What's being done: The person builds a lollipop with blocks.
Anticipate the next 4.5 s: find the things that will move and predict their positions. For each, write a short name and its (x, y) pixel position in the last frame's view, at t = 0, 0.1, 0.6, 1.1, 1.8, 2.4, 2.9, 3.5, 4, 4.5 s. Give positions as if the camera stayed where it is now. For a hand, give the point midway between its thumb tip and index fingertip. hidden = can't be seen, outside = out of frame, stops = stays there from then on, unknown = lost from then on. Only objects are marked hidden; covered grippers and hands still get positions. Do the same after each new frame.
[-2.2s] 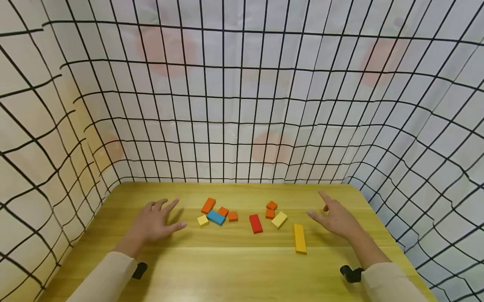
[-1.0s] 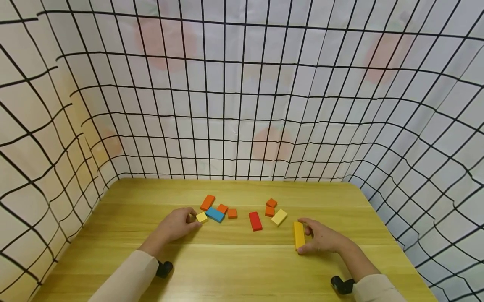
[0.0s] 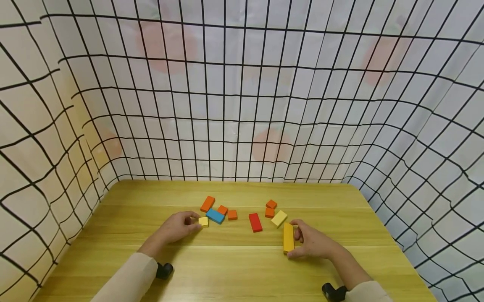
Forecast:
long yellow block: (288, 238) (284, 240) (257, 252) (242, 255) stops
small yellow square block: (203, 221) (203, 221) (204, 222) (205, 222) (205, 224) (206, 225) (220, 234) (235, 234) (239, 236) (241, 236)
left hand: (204, 222) (204, 222) (205, 223) (206, 223) (207, 224) (207, 227) (221, 234) (236, 234) (240, 235) (241, 233)
right hand: (291, 237) (286, 239) (260, 250) (245, 254) (245, 255) stops

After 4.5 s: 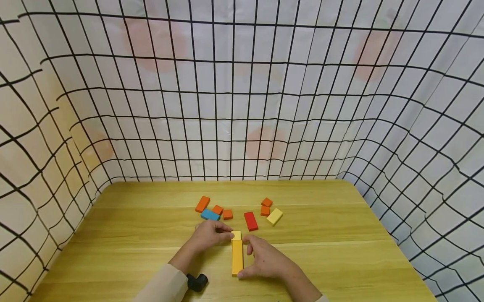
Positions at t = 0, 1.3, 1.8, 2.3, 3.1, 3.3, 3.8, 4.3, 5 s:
red rectangular block: (251, 221) (251, 221) (251, 221) (250, 220) (251, 220) (251, 219) (246, 221) (242, 223) (238, 229)
left hand: (237, 232) (242, 239) (244, 244) stops
right hand: (242, 257) (243, 253) (249, 237) (255, 224) (257, 225) (258, 223) (254, 222) (249, 223) (247, 228)

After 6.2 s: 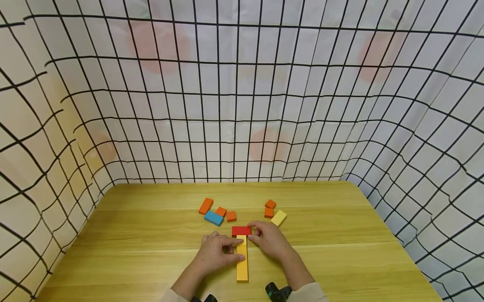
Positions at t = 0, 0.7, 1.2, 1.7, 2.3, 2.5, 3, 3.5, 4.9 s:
right hand: (250, 231) (250, 230) (251, 231) (251, 230) (252, 229) (256, 225) (272, 212) (274, 213) (271, 216)

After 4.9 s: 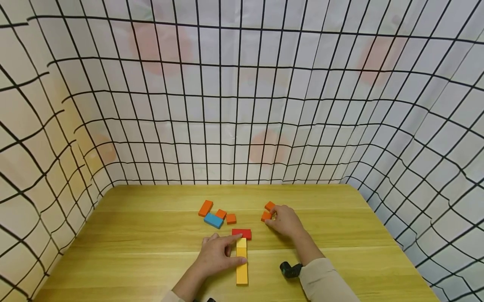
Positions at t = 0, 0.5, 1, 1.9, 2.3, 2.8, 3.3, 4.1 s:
small orange square block: (266, 216) (257, 216) (249, 216) (238, 224) stops
right hand: (271, 218) (261, 218) (254, 218) (242, 223) stops

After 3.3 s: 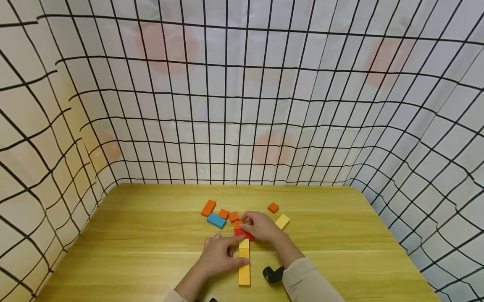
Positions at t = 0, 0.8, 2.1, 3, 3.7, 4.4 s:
right hand: (243, 224) (244, 223) (278, 206) (279, 208) (278, 209) (273, 209)

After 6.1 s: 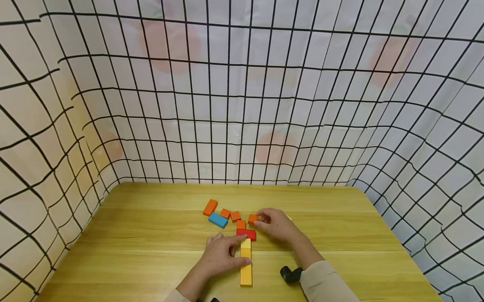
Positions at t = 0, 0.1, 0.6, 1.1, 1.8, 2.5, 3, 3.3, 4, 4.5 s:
right hand: (258, 220) (257, 221) (257, 223) (257, 224) (255, 224) (255, 224) (257, 220) (265, 214) (287, 218) (288, 224)

